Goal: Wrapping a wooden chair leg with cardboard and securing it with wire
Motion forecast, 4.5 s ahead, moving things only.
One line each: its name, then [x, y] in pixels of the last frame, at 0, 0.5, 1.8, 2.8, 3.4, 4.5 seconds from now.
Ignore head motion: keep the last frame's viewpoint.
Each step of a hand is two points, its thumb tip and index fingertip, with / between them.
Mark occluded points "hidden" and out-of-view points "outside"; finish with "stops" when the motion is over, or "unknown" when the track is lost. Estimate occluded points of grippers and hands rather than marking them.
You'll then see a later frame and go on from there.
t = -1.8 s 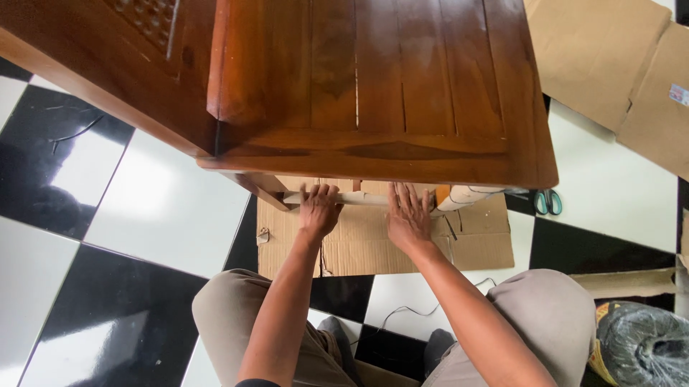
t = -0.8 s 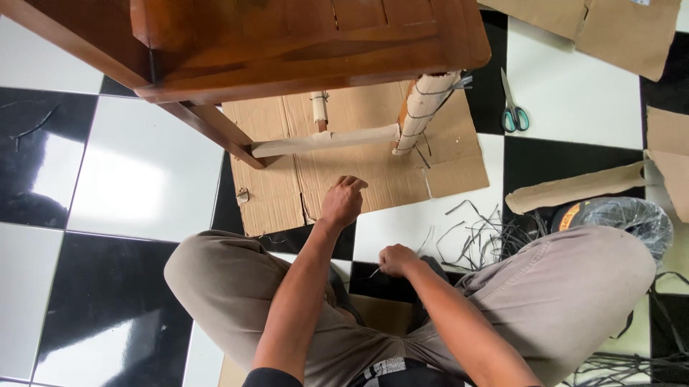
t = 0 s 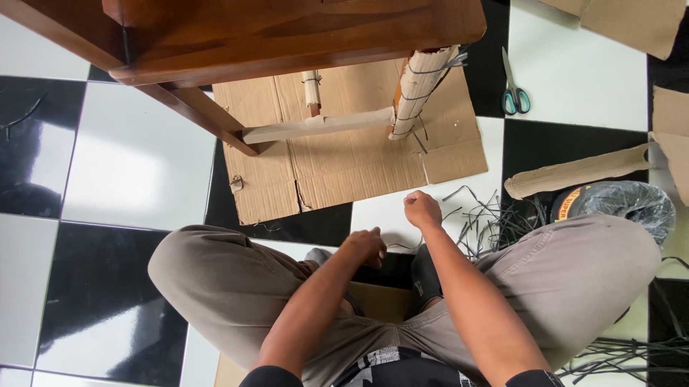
thin black tying wire: [401, 245] [392, 217] [391, 206] [348, 211] [358, 188] [352, 88]
left hand: [377, 263]/[381, 258] [358, 224]/[355, 222] [364, 214]/[363, 214] [361, 208]/[367, 214] [360, 190]/[367, 178] [366, 164]/[361, 154]
right hand: [408, 201]/[407, 200] [411, 199]/[409, 196] [420, 216]/[427, 204] [368, 205]/[372, 204] [384, 184]/[380, 182] [378, 160]/[375, 159]

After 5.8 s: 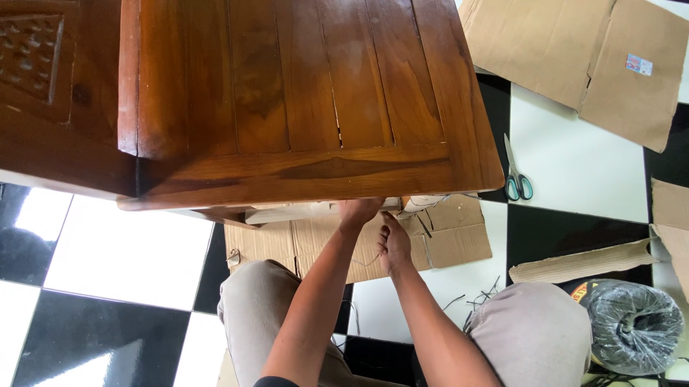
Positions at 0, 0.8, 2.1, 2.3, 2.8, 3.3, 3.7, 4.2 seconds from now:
thin black tying wire: [380, 215] [374, 198] [386, 202] [385, 204] [383, 205] [380, 205] [382, 205] [392, 201]
left hand: [387, 188]/[380, 189] [384, 197]/[384, 198] [383, 196]/[380, 199] [383, 195]/[378, 198] [383, 196]/[370, 203] [380, 189]/[378, 193] [383, 196]/[385, 195] [386, 204]/[387, 200]
right hand: [386, 215]/[383, 215] [378, 192]/[373, 190] [387, 213]/[382, 207] [394, 216]/[391, 214] [369, 216]/[377, 212] [382, 214]/[379, 215] stops

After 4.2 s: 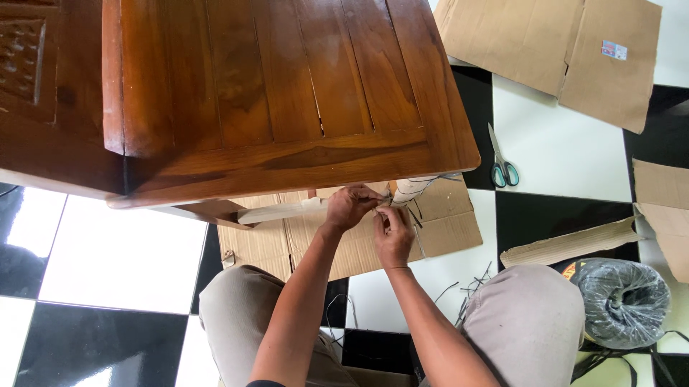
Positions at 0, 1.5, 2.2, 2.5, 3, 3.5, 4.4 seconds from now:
left hand: [379, 204]/[380, 200] [374, 195]/[377, 196] [369, 195]/[371, 191] [371, 193]/[371, 189] [363, 190]/[361, 191] [374, 206]/[373, 204] [374, 205]/[376, 199]

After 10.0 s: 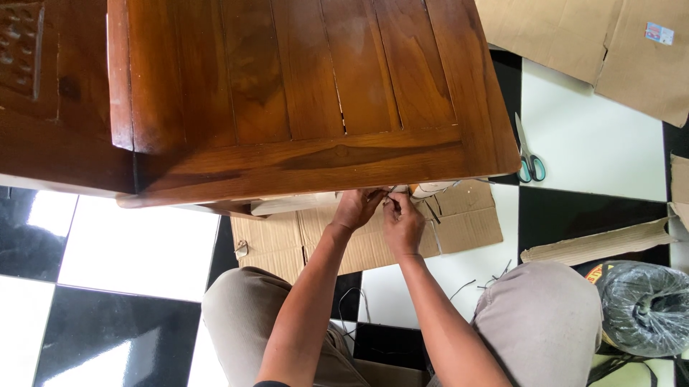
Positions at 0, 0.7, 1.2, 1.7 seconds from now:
right hand: [388, 203]/[388, 198] [388, 199]/[388, 197] [387, 206]/[385, 205] [388, 215]/[385, 217]

